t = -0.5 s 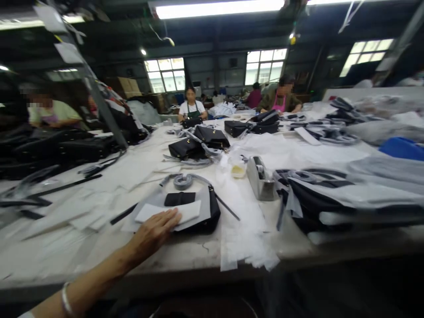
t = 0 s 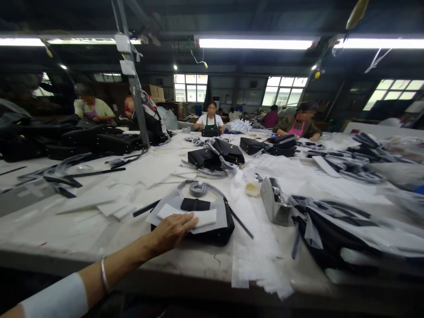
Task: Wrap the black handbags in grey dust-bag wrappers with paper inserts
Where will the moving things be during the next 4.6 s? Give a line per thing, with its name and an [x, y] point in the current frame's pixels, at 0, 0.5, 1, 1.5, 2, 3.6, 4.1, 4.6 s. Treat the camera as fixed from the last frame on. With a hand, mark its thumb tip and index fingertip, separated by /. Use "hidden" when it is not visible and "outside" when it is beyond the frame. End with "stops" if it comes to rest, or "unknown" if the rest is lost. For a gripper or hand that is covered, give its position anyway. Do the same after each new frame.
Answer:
black handbag with grey wrapper and white pad: [193, 214] [195, 216] [190, 209] [190, 208] [189, 207] hidden hidden [181, 192]
long white foam insert: hidden [204, 273] hidden hidden hidden hidden hidden [185, 193]
translucent paper strip: hidden hidden hidden hidden hidden hidden [232, 214] [212, 233]

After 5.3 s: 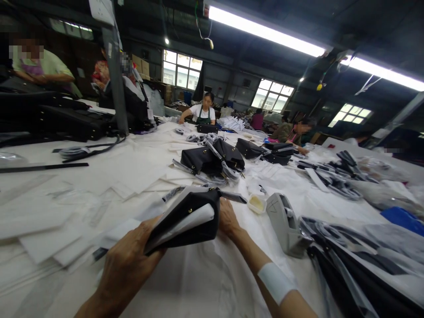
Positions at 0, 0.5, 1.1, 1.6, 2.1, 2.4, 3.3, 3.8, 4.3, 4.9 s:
black handbag with grey wrapper and white pad: [182, 219] [185, 221] [182, 243] [186, 244] [186, 244] [186, 242] [189, 244] [188, 242] stops
translucent paper strip: [215, 261] [225, 283] [220, 241] [218, 219] [216, 232] [215, 247] [217, 252] [216, 252] [216, 251] [215, 260]
left hand: [157, 236]/[161, 219] [161, 235]/[167, 218] [191, 274]/[200, 258] [199, 278]/[209, 259] [200, 279]/[210, 262] [198, 280]/[209, 261] [195, 277]/[215, 262] [195, 276]/[215, 262] [194, 276]/[214, 261] [205, 282]/[215, 263]
right hand: [210, 211]/[210, 201] [216, 256]/[215, 254] [215, 266]/[213, 273] [211, 212]/[214, 211] [219, 236]/[216, 238] [218, 265]/[218, 276] [241, 299]/[244, 283] [252, 313]/outside [241, 298]/[247, 309] [237, 292]/[240, 298]

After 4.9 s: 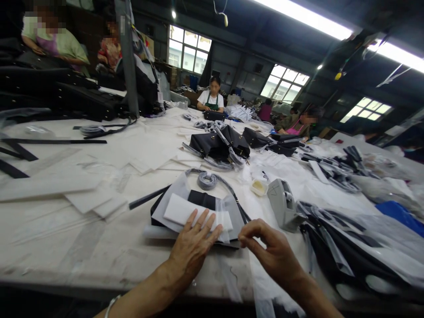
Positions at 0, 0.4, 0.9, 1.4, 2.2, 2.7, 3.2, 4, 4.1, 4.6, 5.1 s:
black handbag with grey wrapper and white pad: [197, 210] [200, 212] [201, 214] [200, 213] [198, 214] [200, 212] [200, 212] [198, 215] [199, 215] [198, 217] [198, 219]
translucent paper strip: [223, 223] [223, 228] [225, 224] [225, 220] [223, 216] [223, 221] [227, 221] [223, 221] [224, 222] [224, 230] [224, 232]
left hand: [214, 239]/[222, 226] [214, 240]/[223, 230] [205, 248]/[227, 238] [211, 253]/[225, 241] [222, 265]/[228, 240] [220, 250]/[228, 237] [222, 249]/[227, 237] [215, 252]/[227, 238] [218, 256]/[228, 239] [226, 266]/[230, 239] [224, 260]/[229, 237]
right hand: [242, 241]/[244, 245] [231, 295]/[221, 280] [241, 288]/[228, 282] [229, 233]/[221, 233] [224, 228]/[225, 229] [295, 194]/[292, 198] [299, 200]/[300, 205] [295, 225]/[304, 234] [292, 225]/[298, 234] [230, 236]/[223, 225] [218, 233]/[216, 227]

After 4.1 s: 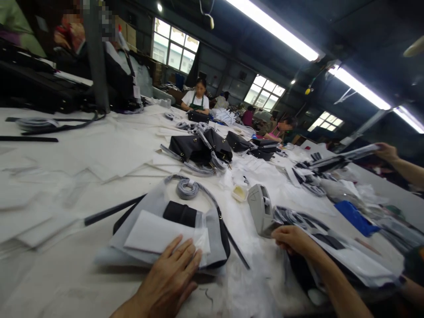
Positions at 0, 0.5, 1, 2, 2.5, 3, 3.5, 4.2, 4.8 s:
translucent paper strip: [201, 235] [200, 245] [201, 247] [197, 250] [197, 231] [192, 233] [195, 232] stops
left hand: [192, 277]/[204, 255] [200, 288]/[206, 256] [198, 282]/[205, 254] [200, 288]/[203, 258] [165, 227]/[167, 220] [162, 209]/[161, 204] [139, 216]/[147, 210] [119, 261]/[130, 254] [124, 263]/[137, 247]
right hand: [269, 231]/[274, 240] [205, 254]/[198, 242] [194, 248]/[191, 242] [176, 212]/[171, 217] [163, 230]/[161, 214] [138, 274]/[137, 231] [149, 266]/[128, 245] [153, 259]/[134, 243] [155, 254]/[140, 241]

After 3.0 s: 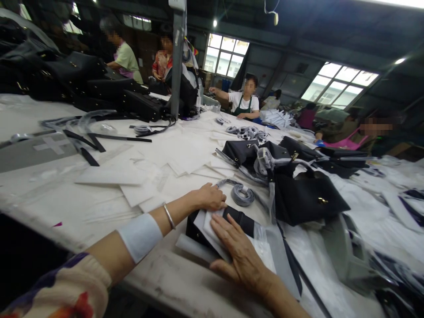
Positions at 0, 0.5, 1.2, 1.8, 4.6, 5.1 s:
black handbag with grey wrapper and white pad: [242, 243] [238, 241] [237, 240] [237, 235] hidden hidden
left hand: [223, 209]/[220, 205] [209, 212]/[214, 207] [198, 246]/[205, 243] [200, 249]/[208, 239] unknown
right hand: [212, 264]/[211, 225] [216, 261]/[202, 234] [220, 255]/[205, 234] [221, 251]/[208, 234] [313, 228]/[314, 227] [325, 242]/[320, 240]

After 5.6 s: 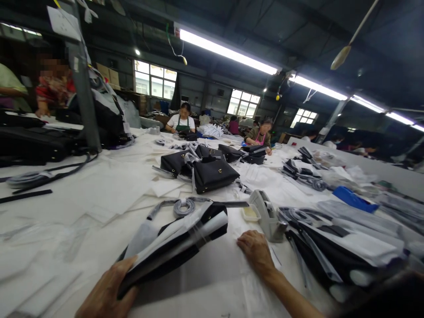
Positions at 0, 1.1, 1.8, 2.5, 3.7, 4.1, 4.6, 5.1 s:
black handbag with grey wrapper and white pad: hidden [185, 238] [182, 259] [182, 263] [182, 268] [182, 264] [183, 262] [177, 265]
translucent paper strip: hidden [207, 224] [212, 247] [214, 251] stops
translucent paper strip: [250, 274] hidden hidden [178, 226] [181, 232] [175, 217] [164, 227] [170, 230]
right hand: [240, 239]/[238, 242] [164, 284]/[157, 276] unknown

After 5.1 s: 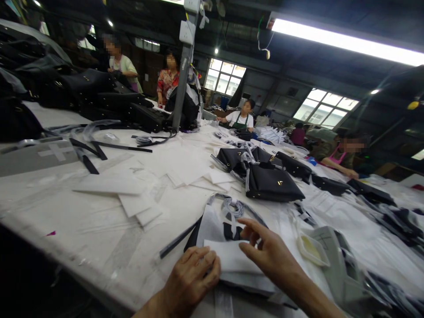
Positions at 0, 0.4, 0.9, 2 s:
translucent paper strip: [227, 216] [222, 212] [222, 207] [220, 244]
left hand: [212, 271]/[221, 263] [213, 271]/[222, 262] [215, 268]/[223, 259] [216, 264]/[220, 262]
right hand: [240, 245]/[235, 222] [234, 222]/[221, 204] [226, 190]/[225, 197] [213, 211]/[212, 220]

